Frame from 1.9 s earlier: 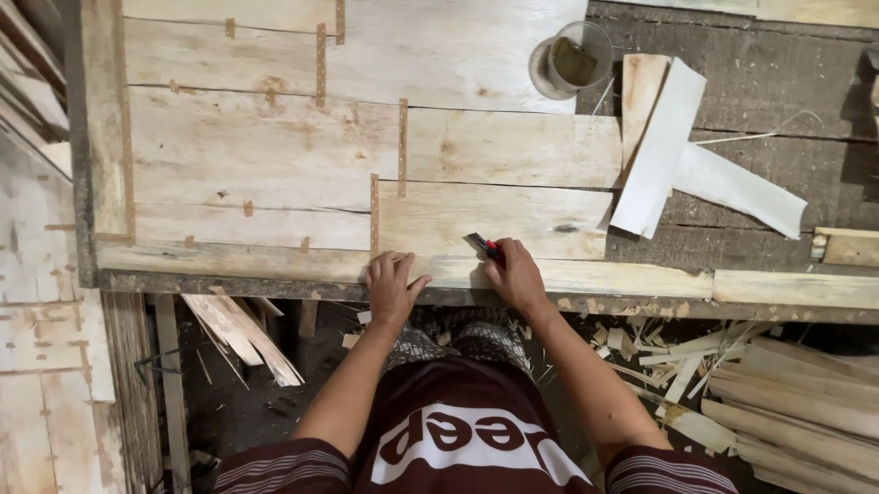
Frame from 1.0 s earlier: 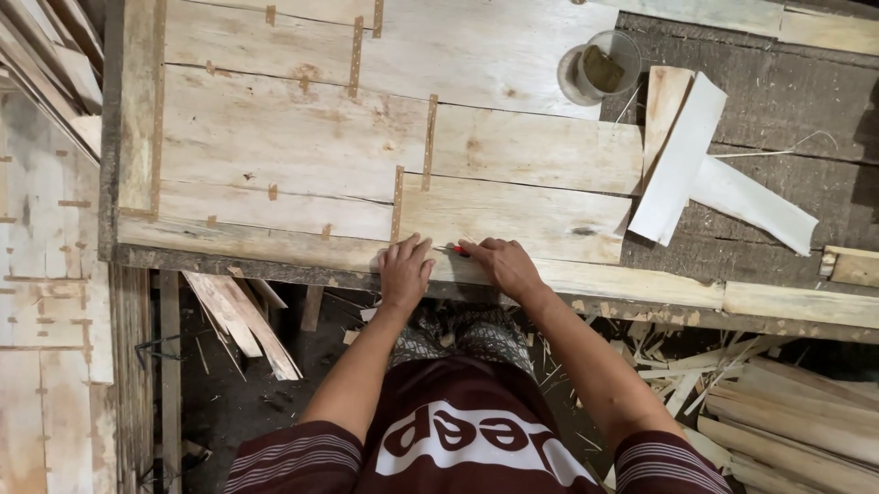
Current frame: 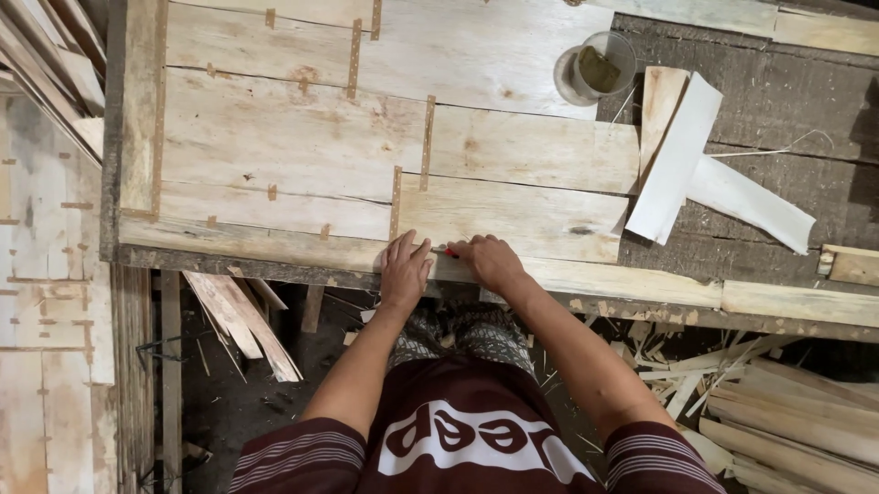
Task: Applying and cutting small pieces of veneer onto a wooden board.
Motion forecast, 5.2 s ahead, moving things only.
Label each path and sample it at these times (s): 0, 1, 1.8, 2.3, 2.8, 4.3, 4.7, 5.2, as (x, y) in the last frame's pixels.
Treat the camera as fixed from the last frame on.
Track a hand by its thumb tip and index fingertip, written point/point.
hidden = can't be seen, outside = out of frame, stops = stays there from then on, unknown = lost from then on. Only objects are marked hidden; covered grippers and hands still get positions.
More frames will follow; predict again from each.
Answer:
red utility knife: (453, 251) (458, 247) (466, 246) (479, 246) (494, 250) (485, 255) (493, 254) (504, 256)
left hand: (432, 262)/(428, 242) (431, 260)/(427, 240) (432, 260)/(428, 240) (431, 260)/(428, 239) (429, 261)/(426, 241) (448, 269)/(452, 244) stops
right hand: (466, 250)/(450, 243) (467, 249)/(456, 243) (474, 248)/(462, 245) (487, 250)/(477, 249) (501, 251)/(492, 251) (492, 256)/(480, 252) (500, 258)/(488, 256) (514, 259)/(502, 257)

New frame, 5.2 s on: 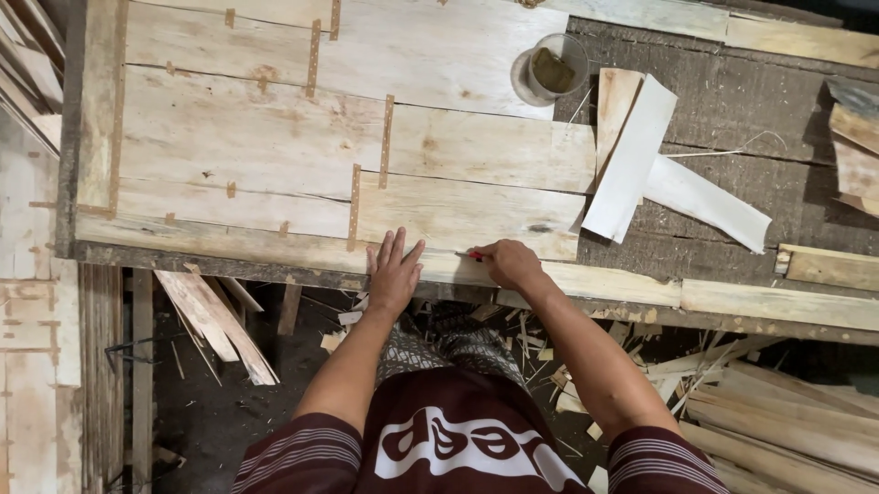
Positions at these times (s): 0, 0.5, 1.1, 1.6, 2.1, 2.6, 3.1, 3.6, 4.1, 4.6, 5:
red utility knife: (477, 254) (504, 256) (507, 247) (453, 242) (432, 246) (431, 248) (466, 250) (504, 254) (480, 238) (470, 234) (472, 238)
left hand: (420, 267)/(424, 242) (421, 267)/(424, 241) (424, 266)/(418, 245) (425, 272)/(404, 244) (423, 275)/(394, 240) (423, 276)/(399, 237) (424, 273)/(397, 236) (426, 277)/(410, 242) (422, 272)/(415, 246) (421, 268)/(413, 248) (432, 241)/(431, 211)
right hand: (487, 256)/(475, 255) (512, 259)/(501, 257) (514, 252)/(507, 249) (462, 244)/(453, 235) (437, 247)/(428, 240) (435, 251)/(423, 241) (474, 248)/(463, 247) (513, 253)/(500, 256) (475, 243)/(486, 247) (457, 255)/(478, 234) (456, 259)/(479, 238)

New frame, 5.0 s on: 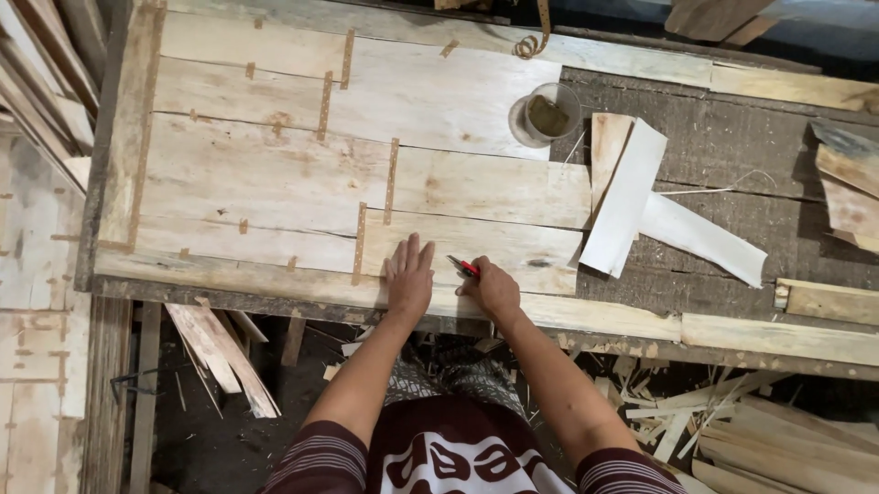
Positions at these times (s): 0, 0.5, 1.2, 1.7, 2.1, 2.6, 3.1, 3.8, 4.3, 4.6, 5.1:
red utility knife: (470, 269) (498, 255) (505, 264) (513, 258) (510, 252) (552, 216) (572, 163) (525, 234) (527, 250) (527, 250) hidden
clear plastic cup with sponge: (547, 115) (547, 115) (547, 115) (547, 115) (547, 115) (547, 115) (544, 138) (482, 137) stops
white veneer strip with brown-streaked back: (624, 198) (624, 198) (624, 198) (624, 198) (624, 198) (624, 198) (624, 198) (624, 198) (641, 207) (648, 203) (540, 250)
tan rectangular veneer piece: (607, 159) (607, 159) (607, 159) (607, 159) (607, 159) (607, 159) (607, 159) (607, 159) (607, 159) (607, 159) (607, 200)
left hand: (431, 272)/(431, 243) (434, 275)/(433, 244) (435, 281)/(432, 250) (482, 246)/(484, 213) (486, 239)/(490, 210) (487, 234)/(484, 211) (489, 234)/(484, 209) (487, 237)/(484, 209) (477, 237)/(480, 211) stops
right hand: (454, 290)/(476, 269) (499, 264)/(500, 259) (508, 268)/(513, 242) (513, 268)/(516, 241) (503, 263)/(515, 235) (536, 221)/(543, 213) (559, 156)/(560, 152) (530, 243)/(538, 230) (582, 242)/(627, 213) (621, 243)/(636, 226) (590, 251)/(627, 244)

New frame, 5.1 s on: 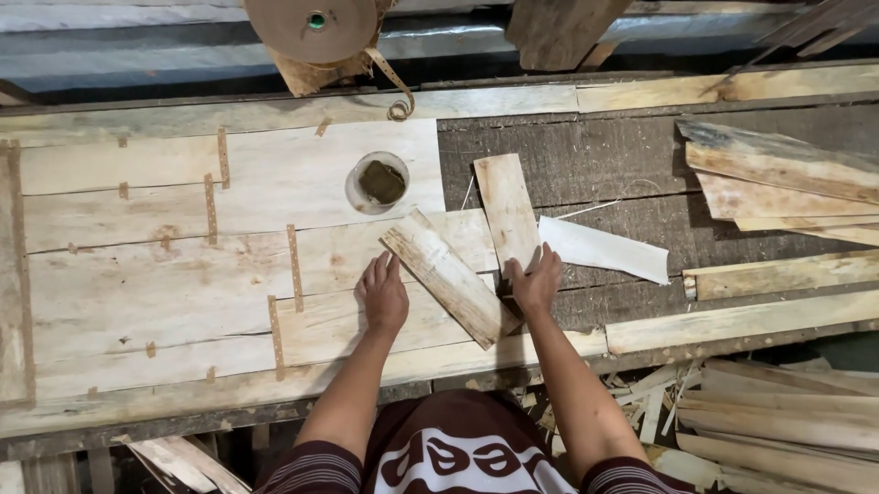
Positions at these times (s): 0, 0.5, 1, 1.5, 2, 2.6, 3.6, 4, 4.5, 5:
tan rectangular veneer piece: (508, 214) (511, 217) (458, 263) (442, 300) (458, 301) (501, 291) (501, 282) stops
long curled veneer sliver: (599, 206) (599, 206) (599, 206) (599, 206) (599, 206) (599, 206) (511, 154) (488, 167) (509, 182) (522, 206)
left hand: (399, 280)/(395, 257) (397, 284)/(394, 258) (403, 266)/(387, 255) (400, 273)/(393, 269) (410, 271)/(400, 268) (464, 250)/(457, 255) (466, 197)/(459, 194) (464, 198)/(458, 194) (464, 209)/(461, 209) (494, 255)/(489, 255)
right hand: (512, 262)/(544, 247) (505, 263)/(546, 247) (514, 270)/(507, 270) (482, 285)/(493, 283) (498, 288)/(498, 294) (565, 220)/(564, 206) (508, 187)/(513, 180) (487, 190)/(488, 184) (494, 192)/(487, 187) (502, 213)/(503, 212)

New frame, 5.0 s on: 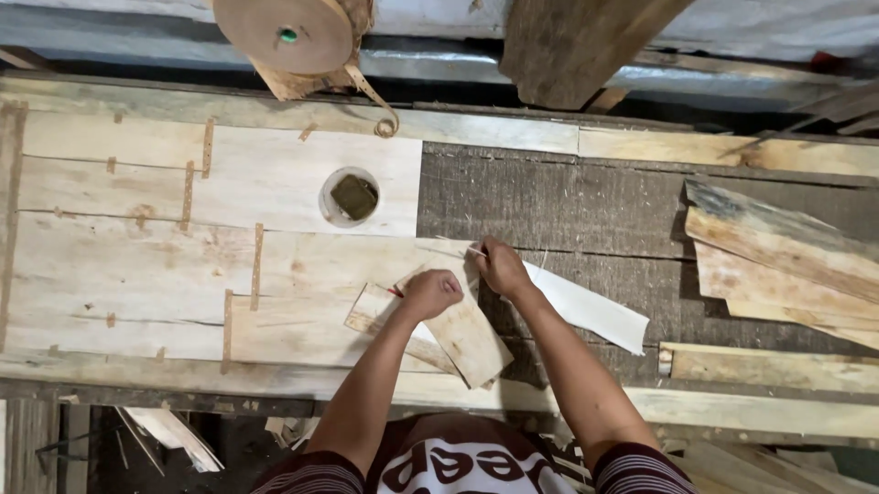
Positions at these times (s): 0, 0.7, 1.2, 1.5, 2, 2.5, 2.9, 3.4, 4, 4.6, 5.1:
tan rectangular veneer piece: (460, 329) (460, 329) (469, 322) (496, 287) (484, 279) (470, 237) (499, 198) (501, 187) (500, 181) stops
long curled veneer sliver: (490, 255) (442, 430) hidden hidden hidden hidden hidden hidden hidden hidden hidden
left hand: (460, 295)/(457, 294) (432, 317)/(430, 316) (430, 305)/(417, 293) (441, 289)/(434, 281) (484, 287)/(477, 284) (469, 246)/(474, 250) (439, 200)/(435, 194) (429, 179)/(420, 147) (436, 178)/(427, 154) (437, 177)/(430, 156) (444, 181)/(431, 159)
right hand: (478, 254)/(481, 252) (432, 396)/(430, 396) (480, 343)/(502, 321) (516, 302)/(513, 303) (511, 289)/(509, 290) (518, 269)/(518, 266) (551, 223)/(556, 209) (558, 200)/(570, 189) (558, 192)/(567, 181) (540, 185)/(560, 173) (537, 189)/(558, 175)

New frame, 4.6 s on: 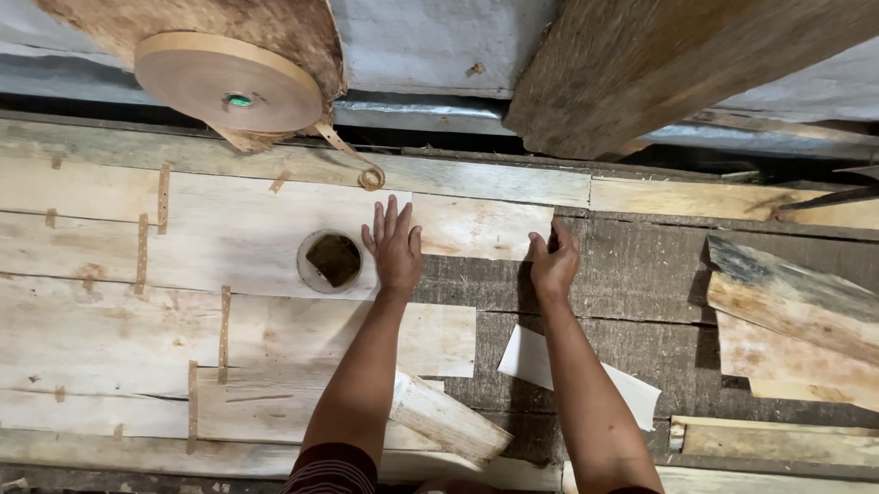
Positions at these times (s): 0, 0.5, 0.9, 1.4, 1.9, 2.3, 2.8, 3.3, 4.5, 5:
left hand: (418, 227)/(410, 203) (426, 232)/(411, 206) (422, 234)/(412, 216) (429, 235)/(415, 215) (421, 239)/(415, 218) (419, 243)/(417, 227) (417, 240)/(422, 222) stops
right hand: (532, 235)/(555, 221) (529, 237)/(552, 221) (529, 235)/(553, 220) (527, 237)/(551, 218) (530, 233)/(551, 214) (531, 235)/(549, 217) (523, 239)/(541, 220) (515, 230)/(528, 203) (502, 230)/(529, 203) (500, 230)/(530, 204)

